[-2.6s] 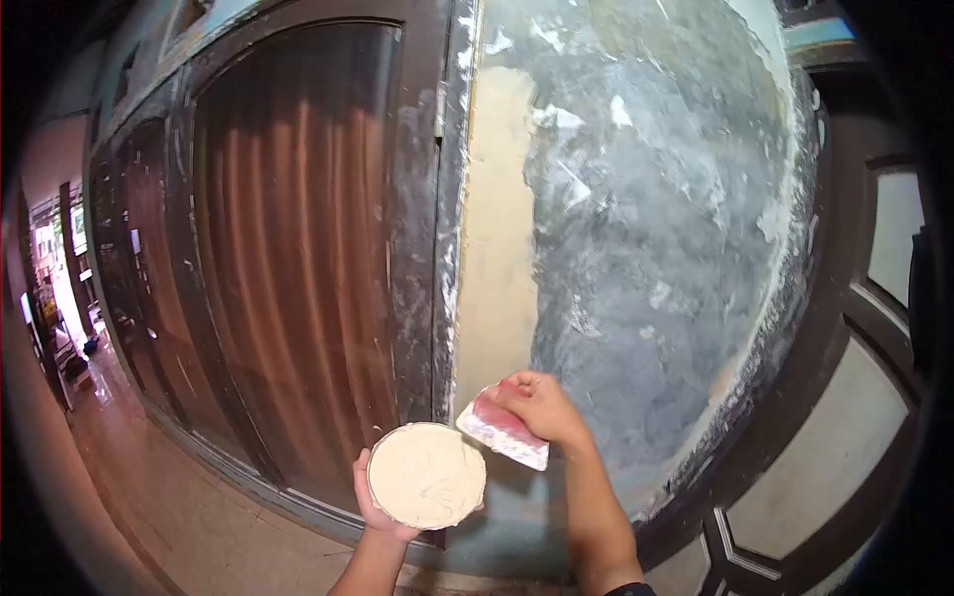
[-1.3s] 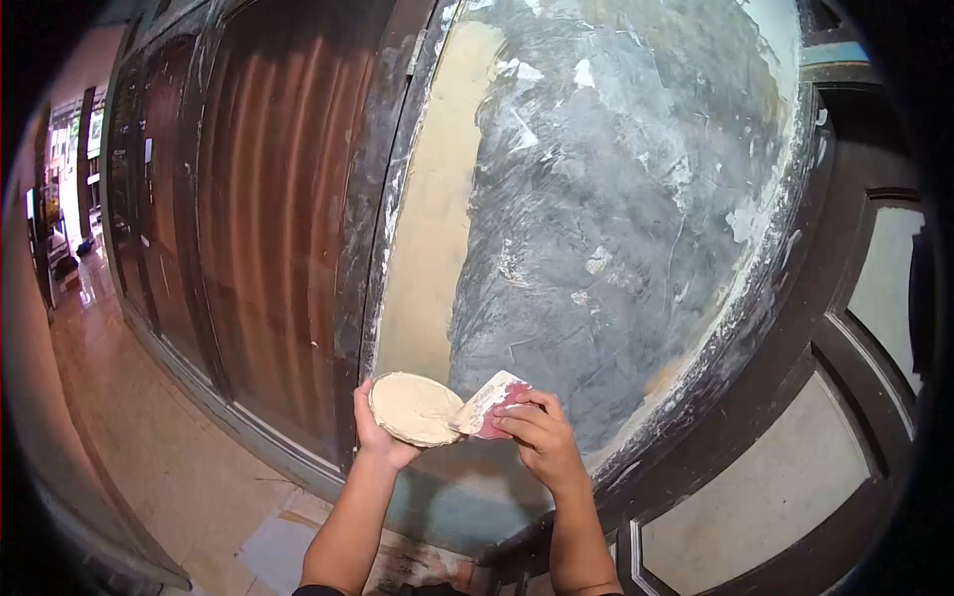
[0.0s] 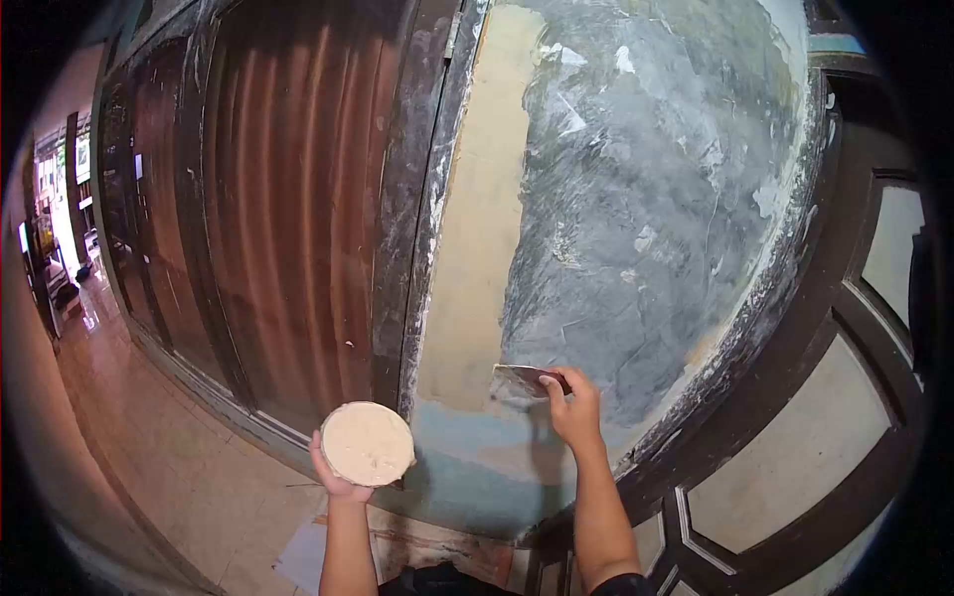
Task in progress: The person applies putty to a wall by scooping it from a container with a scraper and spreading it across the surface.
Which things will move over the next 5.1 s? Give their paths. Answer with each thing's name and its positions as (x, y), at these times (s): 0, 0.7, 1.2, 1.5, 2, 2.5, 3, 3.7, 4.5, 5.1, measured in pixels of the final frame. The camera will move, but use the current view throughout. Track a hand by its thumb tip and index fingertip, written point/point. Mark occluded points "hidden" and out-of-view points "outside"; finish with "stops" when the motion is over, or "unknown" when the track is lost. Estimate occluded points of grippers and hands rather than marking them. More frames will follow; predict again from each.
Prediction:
round container of beige putty: (367, 444) (327, 450) (312, 458) (308, 457) (313, 455) (315, 453) (314, 455) stops
red putty-smeared scraper: (528, 380) (445, 419) (429, 397) (429, 397) (432, 399) (427, 412) (426, 417) (430, 390) (435, 394) (428, 408)
left hand: (310, 434)/(347, 410) (273, 443)/(305, 418) (257, 454)/(288, 428) (257, 453)/(291, 424) (263, 450)/(296, 424) stops
right hand: (546, 379)/(548, 373) (452, 415)/(454, 414) (434, 399)/(437, 399) (431, 398)/(434, 399) (436, 402)/(437, 400) (434, 411)/(435, 410) (431, 421)/(431, 418) (439, 393)/(439, 391) (442, 395)/(445, 396) (437, 407)/(437, 406)

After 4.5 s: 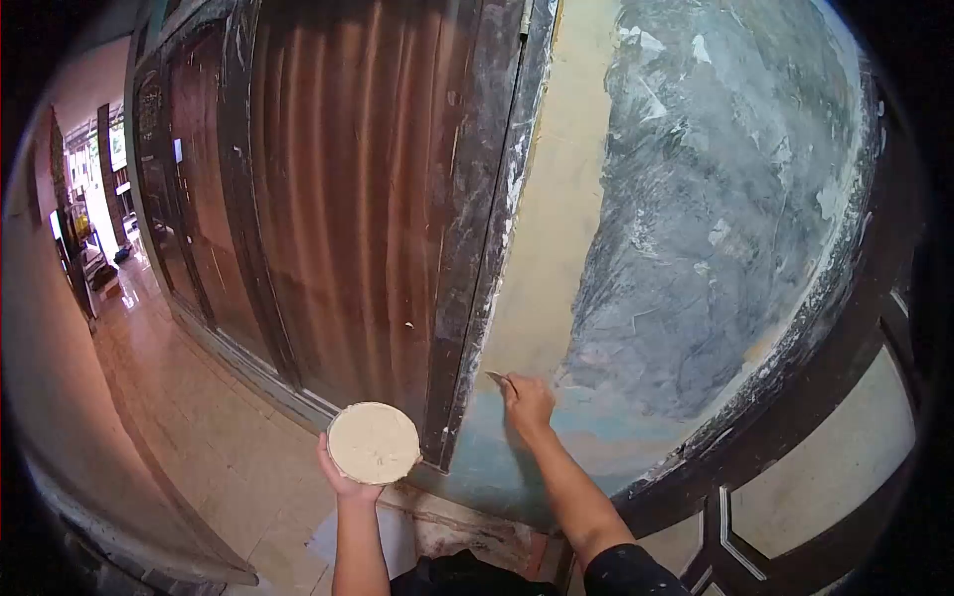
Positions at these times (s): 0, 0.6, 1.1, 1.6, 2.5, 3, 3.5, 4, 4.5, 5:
round container of beige putty: (373, 443) (374, 446) (371, 449) (395, 441) (417, 437) (422, 440) (419, 441) (405, 437) (400, 435) (393, 438)
red putty-smeared scraper: (498, 380) (490, 394) (487, 401) (483, 390) (488, 405) (479, 413) (500, 381) (508, 391) (500, 394) (506, 379)
left hand: (319, 436)/(354, 412) (319, 437)/(354, 413) (317, 442)/(353, 418) (336, 434)/(370, 410) (362, 419)/(409, 399) (367, 422)/(411, 402) (364, 424)/(407, 405) (350, 423)/(391, 402) (345, 420)/(386, 399) (340, 425)/(381, 405)
right hand: (506, 381)/(508, 383) (500, 394)/(500, 392) (493, 404)/(494, 401) (496, 387)/(501, 378) (503, 436)/(477, 430) (493, 443)/(470, 439) (514, 396)/(506, 390) (514, 393)/(517, 391) (506, 396)/(507, 394) (514, 383)/(515, 382)

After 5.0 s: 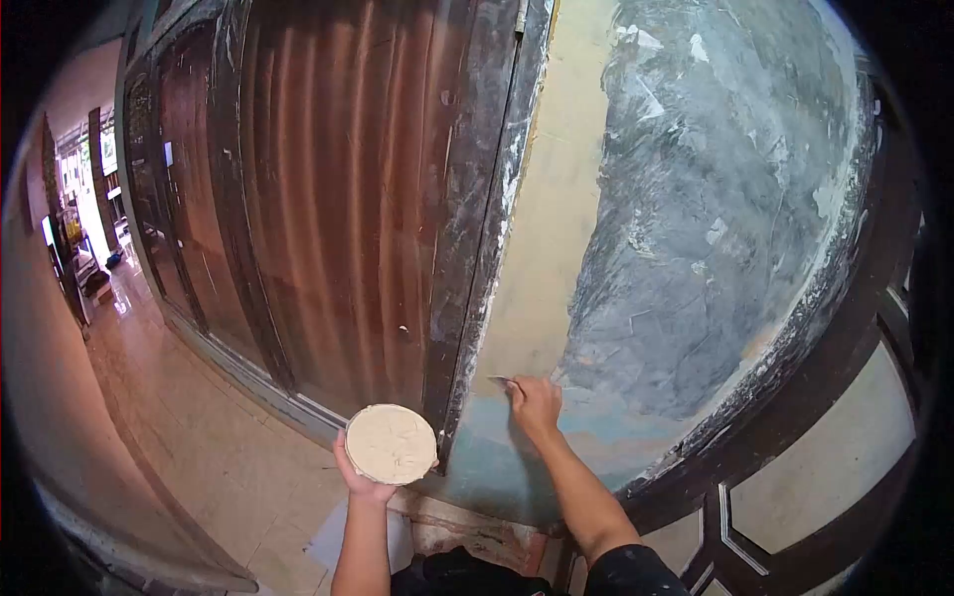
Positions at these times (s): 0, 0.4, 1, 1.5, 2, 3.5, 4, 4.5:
round container of beige putty: (391, 444) (388, 446) (385, 449) (384, 451) (395, 450) (417, 442) (409, 443) (400, 445)
red putty-smeared scraper: (502, 381) (508, 387) (499, 397) (511, 385) (514, 376) (497, 398) (513, 400) (512, 406)
left hand: (336, 432)/(377, 410) (333, 433)/(372, 411) (329, 438)/(368, 414) (331, 440)/(373, 418) (338, 440)/(378, 415) (362, 423)/(410, 405) (348, 428)/(387, 407) (344, 431)/(386, 411)
right hand: (511, 385)/(512, 384) (517, 392)/(516, 389) (504, 401)/(505, 398) (519, 391)/(519, 388) (526, 382)/(526, 379) (516, 413)/(507, 404) (521, 402)/(521, 400) (519, 410)/(521, 408)

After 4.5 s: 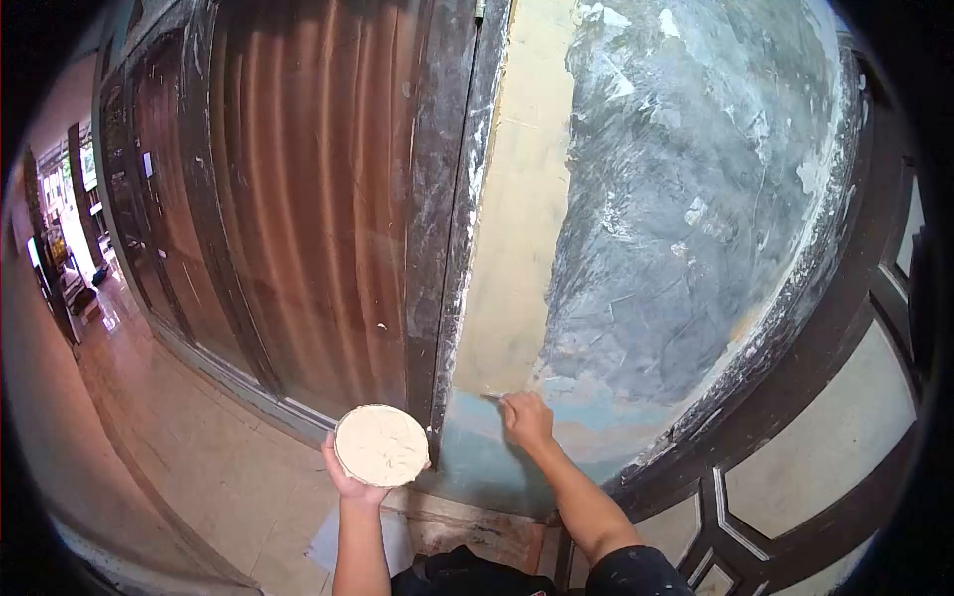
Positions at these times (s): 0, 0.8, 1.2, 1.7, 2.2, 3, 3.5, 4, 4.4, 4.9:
round container of beige putty: (382, 446) (372, 448) (370, 450) (364, 448) (393, 428) (404, 409) (389, 431) (373, 432) stops
red putty-smeared scraper: (495, 399) (496, 405) (498, 406) (488, 411) (482, 396) (472, 405) (510, 384) (499, 405) (502, 405) (506, 390)
left hand: (325, 433)/(366, 411) (312, 439)/(345, 414) (315, 439)/(352, 415) (309, 439)/(347, 417) (335, 411)/(386, 388) (348, 385)/(397, 367) (333, 416)/(376, 393) (317, 421)/(353, 398) stops
right hand: (502, 403)/(505, 401) (506, 408)/(505, 406) (507, 409)/(507, 407) (496, 410)/(497, 407) (504, 420)/(490, 411) (497, 439)/(475, 423) (526, 388)/(526, 382) (510, 406)/(512, 405) (508, 405)/(510, 405) (514, 393)/(516, 391)

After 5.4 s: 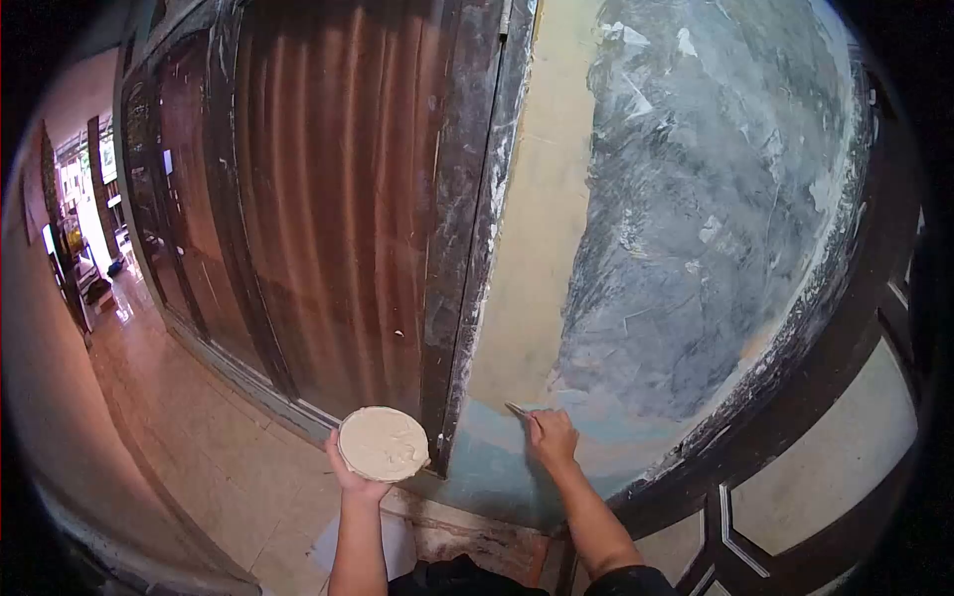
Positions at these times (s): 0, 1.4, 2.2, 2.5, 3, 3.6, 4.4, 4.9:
round container of beige putty: (383, 444) (421, 416) (432, 423) (414, 428) (402, 429) (393, 431) (380, 434) (384, 440)
red putty-smeared scraper: (520, 413) (505, 410) (507, 415) (532, 415) (527, 413) (534, 407) (539, 402) (543, 397)
left hand: (330, 431)/(372, 412) (361, 388)/(417, 374) (378, 394)/(433, 382) (360, 402)/(409, 388) (347, 407)/(395, 394) unknown
right hand: (527, 417)/(530, 416) (523, 447)/(509, 433) (528, 431)/(525, 421) (546, 415)/(547, 417) (538, 416)/(542, 415) (542, 415)/(546, 415) (548, 410)/(550, 409) (557, 400)/(560, 398)

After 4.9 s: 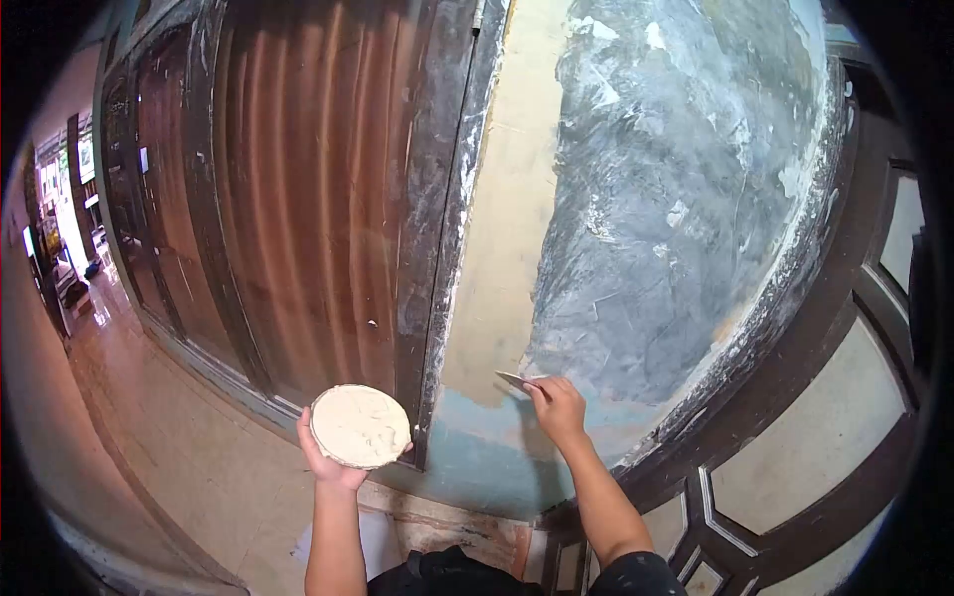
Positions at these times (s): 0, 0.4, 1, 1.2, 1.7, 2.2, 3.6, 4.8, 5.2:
round container of beige putty: (359, 426) (399, 416) (413, 409) (414, 411) (372, 440) (326, 463) (337, 444) (344, 451) (368, 430)
red putty-smeared scraper: (516, 381) (513, 370) (492, 392) (486, 402) (476, 379) (454, 392) (461, 386) (466, 376) (438, 397)
left hand: (301, 409)/(346, 386) (335, 390)/(395, 370) (351, 378)/(411, 360) (351, 379)/(414, 361) (311, 420)/(362, 398) (267, 454)/(311, 427) (280, 433)/(324, 409) (285, 436)/(332, 411) (309, 412)/(369, 388)
right hand: (530, 384)/(533, 382) (542, 386)/(537, 375) (522, 436)/(506, 427) (508, 444)/(501, 433) (486, 384)/(494, 383) (459, 390)/(468, 392) (463, 386)/(470, 389) (471, 377)/(479, 379) (466, 413)/(451, 408)

